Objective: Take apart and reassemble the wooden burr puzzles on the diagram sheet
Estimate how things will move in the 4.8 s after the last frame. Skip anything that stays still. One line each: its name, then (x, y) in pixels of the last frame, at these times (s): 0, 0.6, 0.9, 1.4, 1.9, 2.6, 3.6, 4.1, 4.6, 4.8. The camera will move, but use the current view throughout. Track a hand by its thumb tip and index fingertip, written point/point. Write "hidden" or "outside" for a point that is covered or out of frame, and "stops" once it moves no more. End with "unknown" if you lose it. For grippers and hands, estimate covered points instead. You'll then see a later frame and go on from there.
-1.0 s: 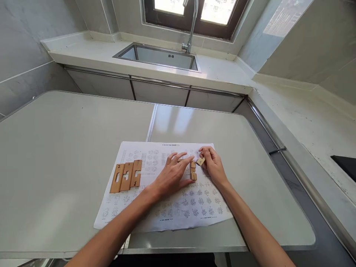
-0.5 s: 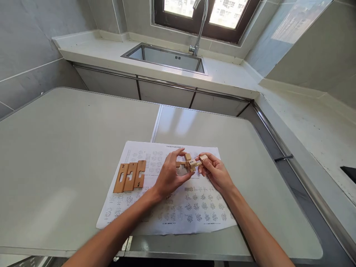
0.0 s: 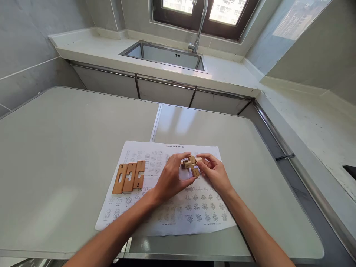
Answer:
wooden burr puzzle assembly: (191, 165) (194, 166) (184, 155) (185, 155) (190, 163) (192, 165) (195, 170) (193, 170) (194, 166) (195, 168)
light notched wooden puzzle bar: (193, 162) (193, 163) (184, 153) (184, 153) (190, 160) (190, 163) hidden hidden hidden hidden
small wooden puzzle locking bar: hidden hidden (204, 162) (203, 163) (205, 167) (205, 167) (202, 169) (200, 166) hidden hidden
left hand: (193, 175)/(192, 156) (194, 176)/(195, 159) (190, 165)/(178, 148) (190, 165)/(180, 148) (191, 171)/(191, 156) (192, 172)/(192, 159) (193, 174)/(197, 165) (196, 177)/(195, 163) (199, 178)/(191, 157) (196, 177)/(196, 162)
right hand: (197, 161)/(197, 158) (200, 158)/(197, 157) (196, 162)/(195, 158) (195, 163)/(196, 160) (198, 162)/(200, 166) (198, 164)/(201, 167) (197, 168)/(201, 168) (201, 167)/(201, 165) (201, 161)/(199, 168) (201, 160)/(202, 173)

